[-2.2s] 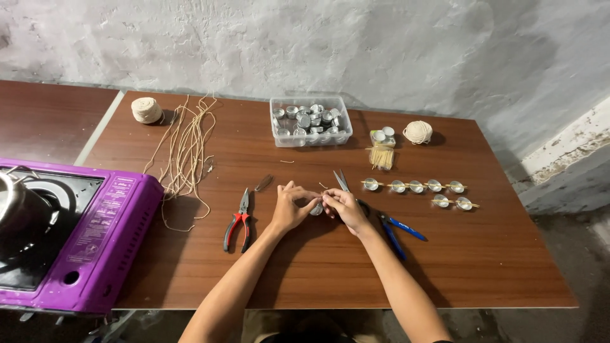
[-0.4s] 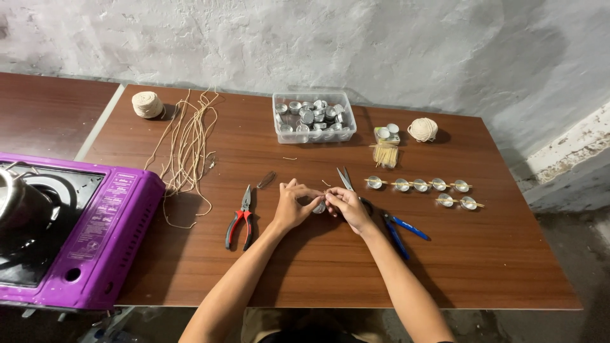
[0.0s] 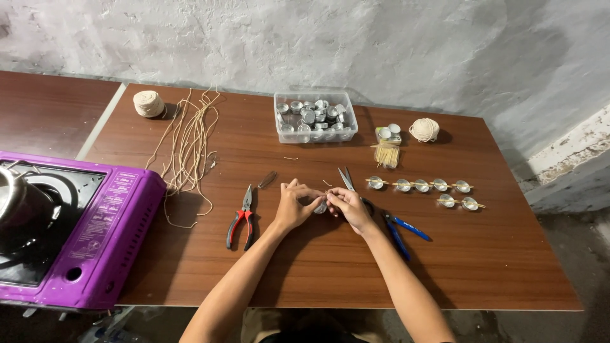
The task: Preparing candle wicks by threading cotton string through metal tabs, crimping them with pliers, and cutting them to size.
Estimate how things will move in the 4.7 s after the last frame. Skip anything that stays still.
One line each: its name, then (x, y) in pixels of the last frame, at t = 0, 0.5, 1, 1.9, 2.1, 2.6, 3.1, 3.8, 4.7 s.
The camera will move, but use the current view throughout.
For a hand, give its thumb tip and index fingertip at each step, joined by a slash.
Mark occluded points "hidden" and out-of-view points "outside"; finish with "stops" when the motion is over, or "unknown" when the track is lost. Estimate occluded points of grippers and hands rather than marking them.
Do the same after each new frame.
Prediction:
thin wooden toothpick: (326, 194) (326, 194) (326, 194) (326, 193) (326, 193) (326, 191) (325, 192) (326, 192) (326, 207)
right hand: (328, 195)/(324, 195) (328, 194)/(324, 195) (328, 193)/(324, 195) (328, 194)/(324, 195) (328, 193)/(324, 195) (328, 194)/(324, 193) (327, 192)/(325, 192) (329, 191)/(325, 192) (325, 210)/(323, 211)

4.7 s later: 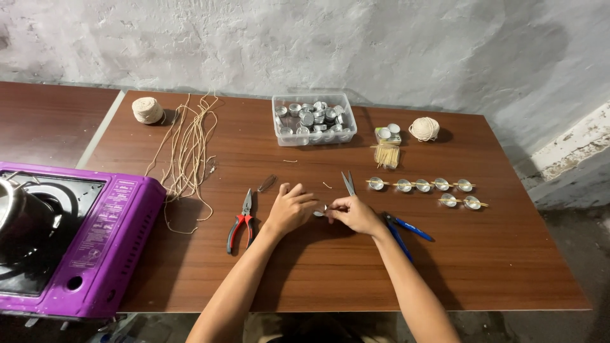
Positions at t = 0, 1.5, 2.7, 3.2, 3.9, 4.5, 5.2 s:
thin wooden toothpick: (326, 210) (322, 197) (321, 199) (322, 200) (320, 205) (325, 203) (321, 200)
right hand: (325, 213)/(324, 213) (326, 198)/(323, 197) (325, 196)/(322, 201) (323, 198)/(321, 204) (319, 205)/(322, 213) (326, 208)/(322, 205) (324, 202)/(319, 203)

